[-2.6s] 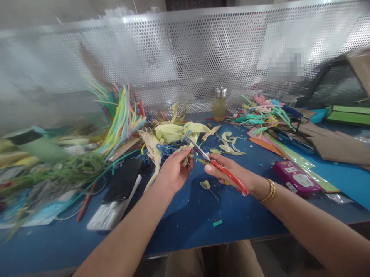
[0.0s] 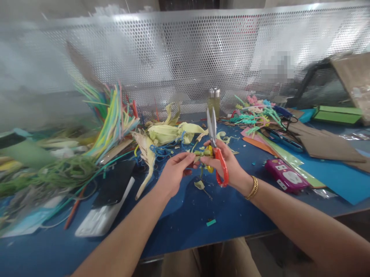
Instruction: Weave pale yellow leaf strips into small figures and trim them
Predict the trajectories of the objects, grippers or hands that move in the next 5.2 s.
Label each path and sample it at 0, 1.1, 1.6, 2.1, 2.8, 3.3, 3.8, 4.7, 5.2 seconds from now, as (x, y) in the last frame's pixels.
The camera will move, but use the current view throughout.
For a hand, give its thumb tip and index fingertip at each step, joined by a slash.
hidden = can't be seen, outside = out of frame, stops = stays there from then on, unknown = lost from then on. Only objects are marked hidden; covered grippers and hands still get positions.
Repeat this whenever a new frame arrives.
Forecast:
scissors with red and yellow handles: (216, 148) (216, 149) (218, 150) (237, 187) (215, 180) (213, 181) (237, 159) (248, 165) (248, 165)
small woven leaf figure with blue ties: (200, 155) (201, 156) (202, 157) (202, 155) (201, 157) (200, 157) (194, 150) (193, 148) (201, 153)
left hand: (198, 155)/(197, 159) (199, 161)/(194, 165) (197, 159)/(192, 161) (191, 156)/(190, 156) (192, 158)/(192, 158) (190, 158)/(190, 159) (184, 154)/(187, 152) (186, 155)/(187, 156) (198, 160)/(198, 167)
right hand: (200, 160)/(206, 147) (202, 157)/(208, 147) (203, 151)/(209, 148) (223, 190)/(230, 201) (205, 186)/(216, 188) (203, 187)/(211, 185) (230, 160)/(234, 150) (192, 144)/(200, 149) (197, 144)/(207, 147)

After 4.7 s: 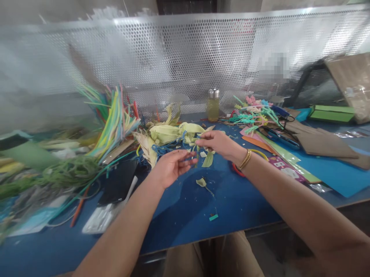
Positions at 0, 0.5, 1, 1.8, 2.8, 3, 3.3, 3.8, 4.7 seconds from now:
scissors with red and yellow handles: (244, 162) (244, 162) (244, 162) hidden (218, 173) (218, 173) (221, 173) (224, 181) (224, 181)
small woven leaf figure with blue ties: (195, 146) (203, 150) (199, 154) (184, 143) (184, 144) (183, 144) (183, 144) (185, 144) (188, 152)
left hand: (189, 152)/(190, 153) (200, 157)/(200, 164) (200, 160)/(197, 160) (185, 151)/(184, 149) (186, 152)/(187, 150) (186, 151)/(186, 150) (184, 151)/(185, 149) (187, 153)/(185, 150) (190, 151)/(186, 161)

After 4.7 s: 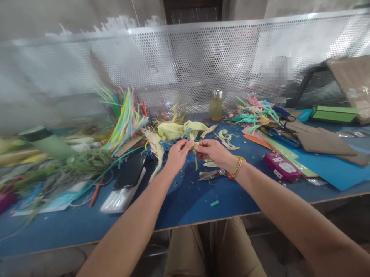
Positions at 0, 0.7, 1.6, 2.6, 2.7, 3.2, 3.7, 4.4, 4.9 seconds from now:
scissors with red and yellow handles: (223, 172) (223, 172) (223, 172) (223, 172) (223, 172) (226, 172) (229, 174) (217, 166) (203, 164)
small woven leaf figure with blue ties: (193, 143) (200, 143) (197, 145) (196, 143) (195, 142) (192, 139) (189, 137) (187, 131) (185, 133)
left hand: (194, 142)/(190, 152) (203, 154)/(201, 152) (202, 154)/(194, 154) (198, 152)/(195, 153) (197, 151)/(194, 152) (194, 148)/(190, 151) (192, 146)/(189, 148) (190, 141)/(185, 144) (189, 141)/(185, 144)
right hand: (193, 148)/(199, 152) (203, 143)/(210, 148) (196, 155)/(201, 156) (203, 151)/(205, 153) (210, 152)/(210, 151) (246, 178)/(230, 167) (244, 184)/(227, 169) (211, 168)/(212, 171) (194, 167)/(201, 168)

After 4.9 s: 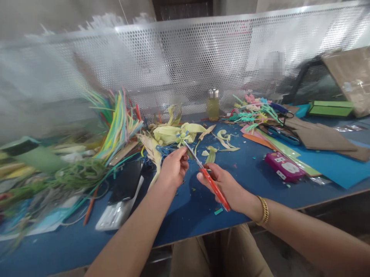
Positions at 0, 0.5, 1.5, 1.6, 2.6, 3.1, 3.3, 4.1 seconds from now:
scissors with red and yellow handles: (206, 173) (206, 169) (213, 163) (213, 164) (234, 155) (242, 156) stops
small woven leaf figure with blue ties: (184, 138) (183, 138) (186, 139) (186, 140) (192, 143) (190, 141) (191, 142) (193, 152)
left hand: (188, 148)/(185, 151) (186, 148)/(183, 149) (191, 151)/(188, 151) (191, 151)/(188, 151) (199, 157)/(196, 160) (192, 147)/(191, 151) (193, 149)/(191, 154) (194, 153)/(188, 153)
right hand: (196, 178)/(203, 177) (199, 180)/(203, 166) (208, 170)/(210, 157) (208, 170)/(210, 158) (224, 154)/(229, 155) (194, 147)/(198, 151) (193, 151)/(197, 152) (195, 158)/(197, 162)

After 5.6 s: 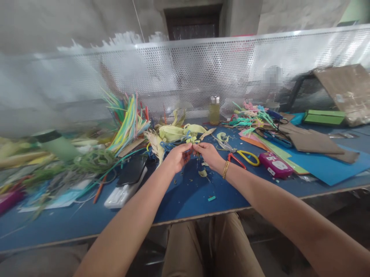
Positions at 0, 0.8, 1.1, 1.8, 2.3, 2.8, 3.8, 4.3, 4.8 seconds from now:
left hand: (193, 143)/(192, 146) (193, 142)/(190, 145) (192, 142)/(187, 146) (193, 144)/(189, 144) (195, 144)/(194, 143) (199, 148)/(196, 148) (185, 139)/(182, 141) unknown
right hand: (192, 145)/(194, 152) (192, 149)/(193, 154) (190, 150)/(194, 154) (191, 149)/(192, 147) (192, 148)/(192, 148) (197, 143)/(197, 144) (203, 136)/(201, 141) (206, 139)/(204, 140) (205, 142)/(202, 143)

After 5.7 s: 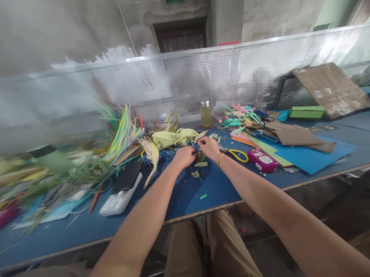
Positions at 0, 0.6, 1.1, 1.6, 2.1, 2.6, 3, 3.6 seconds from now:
small woven leaf figure with blue ties: (191, 140) (184, 141) (211, 142) hidden hidden hidden hidden hidden
pale yellow corn husk bunch: (173, 138) (173, 138) (173, 138) (173, 138) (173, 138) (173, 138) (165, 138) (184, 118)
left hand: (197, 155)/(197, 155) (200, 160)/(205, 163) (179, 152)/(183, 148) unknown
right hand: (200, 144)/(197, 144) (196, 137)/(192, 140) (210, 133)/(209, 133) (201, 142)/(200, 146) (200, 143)/(199, 144) (193, 147)/(192, 140) (174, 143)/(167, 134) (185, 127)/(186, 126)

